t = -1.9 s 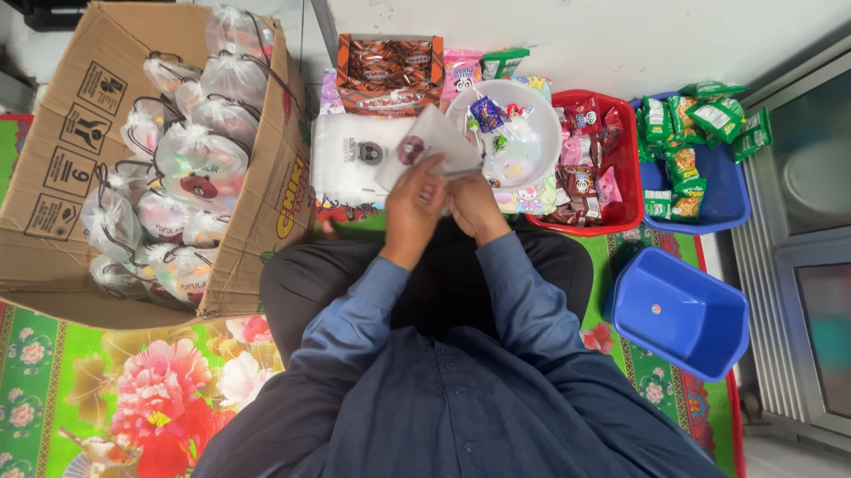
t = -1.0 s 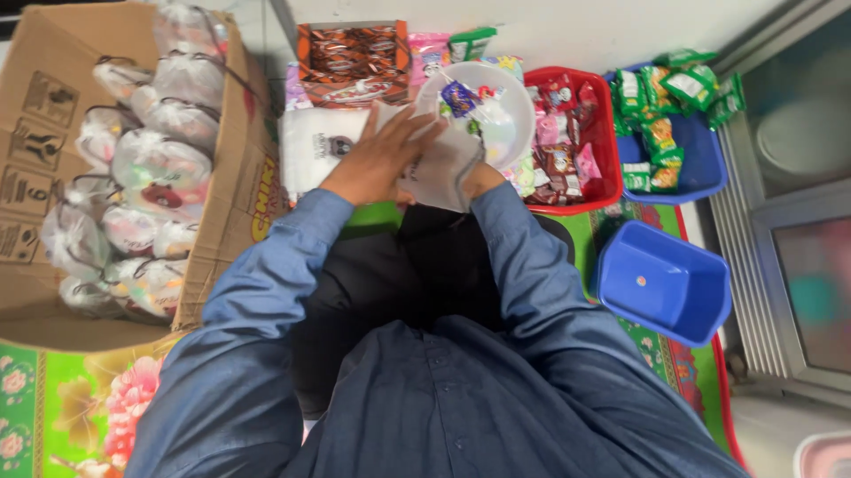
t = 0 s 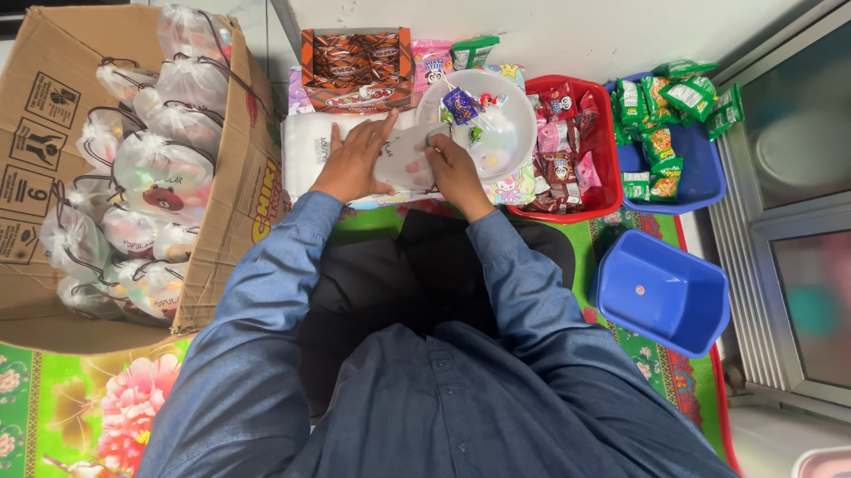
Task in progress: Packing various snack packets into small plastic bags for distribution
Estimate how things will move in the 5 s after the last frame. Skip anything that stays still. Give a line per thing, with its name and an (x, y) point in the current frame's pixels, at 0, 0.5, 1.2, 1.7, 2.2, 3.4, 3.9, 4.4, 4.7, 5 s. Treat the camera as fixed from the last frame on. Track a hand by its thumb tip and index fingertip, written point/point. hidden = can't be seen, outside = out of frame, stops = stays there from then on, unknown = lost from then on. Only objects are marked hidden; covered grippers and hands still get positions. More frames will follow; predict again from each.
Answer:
translucent drawstring bag with bear print: (406, 157) (412, 154) (481, 152) (534, 149) (537, 142) (455, 139) (416, 136) (425, 145) (427, 151) (437, 161)
green snack packet: (636, 186) (636, 186) (636, 186) (630, 185) (624, 179) (518, 114) (459, 139) (445, 139) (431, 151) (426, 151)
left hand: (389, 194)/(395, 114) (399, 184)/(404, 113) (458, 178)/(480, 94) (509, 178)/(543, 97) (512, 171)/(539, 89) (450, 166)/(448, 72) (415, 170)/(420, 84) (440, 178)/(443, 110) (431, 180)/(440, 121) (431, 192)/(448, 132)
right hand: (422, 150)/(411, 152) (424, 176)/(423, 156) (645, 147)/(642, 139) (639, 191)/(639, 183) (635, 184)/(637, 177) (543, 135)/(535, 93) (484, 153)/(480, 123) (446, 157)/(442, 132) (445, 156)/(444, 140) (428, 163)/(436, 143)

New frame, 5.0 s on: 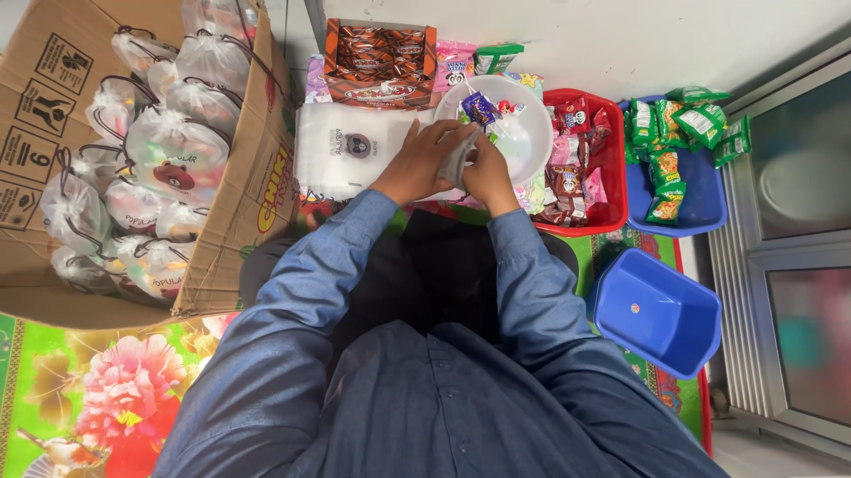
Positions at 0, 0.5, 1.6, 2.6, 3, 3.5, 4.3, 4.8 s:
translucent drawstring bag with bear print: (457, 157) (442, 140) (438, 143) (431, 135) (440, 131) (432, 124) (447, 133) (452, 132)
green snack packet: (449, 145) (442, 145) (425, 132) (417, 121) (423, 118) (412, 111) (422, 121) (428, 124)
left hand: (449, 187)/(474, 128) (452, 193)/(446, 118) (420, 163)/(415, 140) (412, 141)/(406, 134) (423, 151)/(416, 131) (412, 148)/(408, 127) (425, 155)/(422, 140) (427, 154)/(424, 142)
right hand: (447, 157)/(457, 138) (455, 159)/(459, 148) (462, 139)/(455, 138) (483, 158)/(481, 144) (489, 156)/(492, 138) (596, 153)/(597, 136) (592, 174)/(592, 165) (555, 194)/(574, 168)

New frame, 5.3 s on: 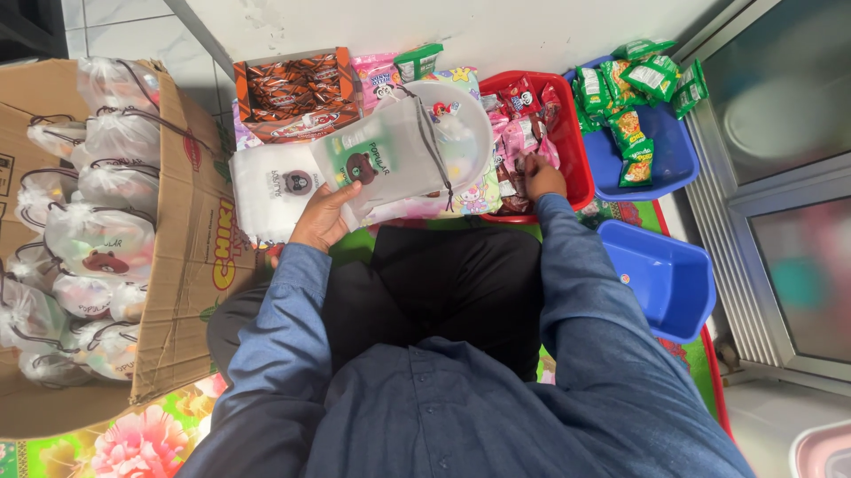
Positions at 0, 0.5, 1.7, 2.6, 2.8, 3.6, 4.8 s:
translucent drawstring bag with bear print: (382, 157) (372, 161) (388, 172) (394, 186) (395, 191) (369, 189) (322, 189)
green snack packet: (358, 153) (351, 155) (356, 161) (376, 168) (377, 171) (348, 168) (291, 179)
dark red-brown panda snack packet: (524, 170) (549, 128) (383, 189) (366, 213) (364, 219) (343, 212) (293, 218)
left hand: (362, 185)/(359, 170) (356, 188)/(351, 173) (370, 194)/(364, 175) (382, 215)/(375, 181) (372, 202)/(370, 182) (341, 191)/(342, 186) (265, 199)/(302, 183)
right hand: (526, 173)/(529, 161) (565, 126)/(570, 126) (434, 164)/(433, 166) (396, 196)/(400, 176) (398, 203)/(398, 191) (408, 195)/(409, 197) (299, 104)/(286, 81)

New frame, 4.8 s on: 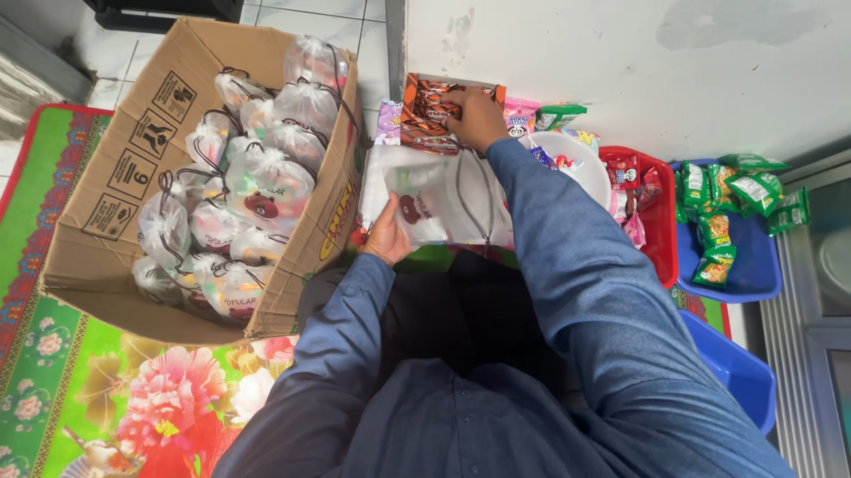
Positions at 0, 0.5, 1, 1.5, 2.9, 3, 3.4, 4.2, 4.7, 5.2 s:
translucent drawstring bag with bear print: (441, 199) (440, 193) (449, 199) (465, 208) (474, 208) (473, 205) (468, 203) (462, 202) stops
green snack packet: (419, 182) (416, 176) (430, 182) (447, 190) (450, 190) (449, 188) (441, 185) (439, 181) (434, 183) (432, 183)
dark red-brown panda snack packet: (423, 216) (427, 213) (448, 220) (461, 229) (465, 228) (465, 226) (459, 222) (452, 220) stops
orange and brown chocolate snack packet: (456, 109) (470, 98) (525, 174) (528, 207) (512, 204) (506, 201) (494, 195) (489, 196) (483, 196) (481, 194)
left hand: (393, 192)/(424, 188) (402, 193)/(426, 192) (422, 200)/(437, 197) (438, 196)/(453, 192) (451, 200)/(460, 198) (451, 199)/(460, 197) (446, 193)/(456, 196) (441, 194)/(445, 193) stops
right hand: (445, 121)/(441, 99) (475, 107)/(480, 94) (526, 196)/(535, 186) (522, 217)/(523, 203) (531, 209)/(522, 210) (521, 217)/(520, 209) (510, 227)/(519, 235) (576, 222)/(571, 218) (558, 212)/(542, 191) (558, 215)/(547, 201)

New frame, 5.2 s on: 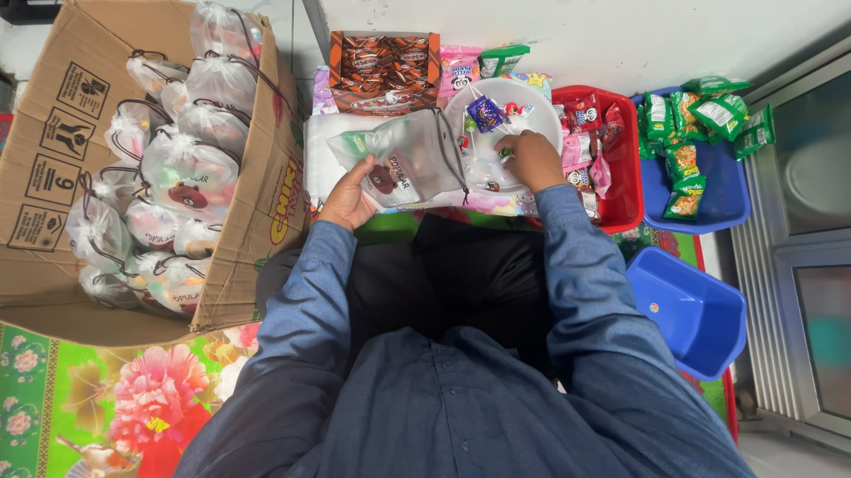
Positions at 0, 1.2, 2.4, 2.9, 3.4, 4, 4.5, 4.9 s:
translucent drawstring bag with bear print: (403, 159) (405, 163) (412, 165) (411, 172) (413, 172) (417, 175) (415, 167) (418, 158)
green snack packet: (371, 143) (375, 146) (382, 148) (387, 150) (389, 150) (392, 151) (388, 147) (386, 142)
orange and brown chocolate snack packet: (424, 149) (435, 147) (435, 151) (436, 156) hidden hidden (447, 156) (433, 144)
green lollipop: (505, 153) (468, 169) (435, 174) (429, 187) (431, 191) (433, 196) (433, 181) (433, 170)
left hand: (374, 153)/(388, 155) (372, 156)/(394, 162) (376, 161)/(400, 164) (386, 164)/(408, 169) (389, 163)/(410, 167) (393, 162)/(408, 170) (385, 160)/(404, 168) (383, 146)/(404, 153)
right hand: (511, 161)/(499, 148) (477, 172)/(474, 157) (450, 187)/(435, 182) (443, 189)/(434, 187) (447, 190)/(443, 187) (459, 181)/(455, 175) (464, 163)/(459, 158) (464, 179)/(468, 176)

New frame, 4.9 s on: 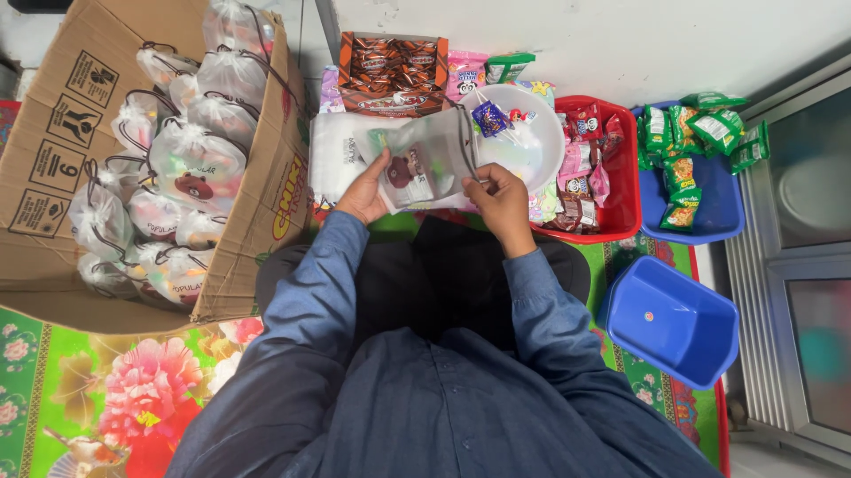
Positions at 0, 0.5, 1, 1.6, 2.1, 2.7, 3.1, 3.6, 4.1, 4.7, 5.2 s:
translucent drawstring bag with bear print: (423, 159) (410, 157) (402, 169) (397, 165) (393, 162) (396, 162) (399, 160) (404, 161) (406, 170) (411, 163) (415, 158)
green snack packet: (392, 142) (394, 131) (396, 146) (386, 148) (384, 146) (395, 150) (398, 150) (405, 148) (410, 154) (415, 150) (418, 140)
dark red-brown panda snack packet: (407, 177) (389, 167) (377, 167) (372, 159) (368, 153) hidden hidden hidden hidden hidden hidden
green lollipop: (439, 170) (418, 181) (401, 193) hidden hidden hidden hidden hidden hidden hidden hidden
left hand: (389, 146)/(409, 154) (368, 129)/(370, 125) (366, 163)/(363, 168) (388, 211)/(384, 206) (350, 208)/(350, 210) (327, 200)/(335, 205) (316, 198)/(327, 202) (328, 180)/(338, 185) (387, 190)/(395, 196) (400, 204)/(400, 205) (401, 176)/(407, 107)
right hand: (468, 181)/(472, 178) (434, 207)/(437, 206) (402, 221)/(406, 219) (449, 210)/(451, 185) (454, 197)/(454, 196) (491, 169)/(483, 167) (514, 163)/(508, 162) (520, 160)/(514, 155) (419, 219)/(430, 210) (440, 188)/(439, 187) (445, 155)/(439, 146)

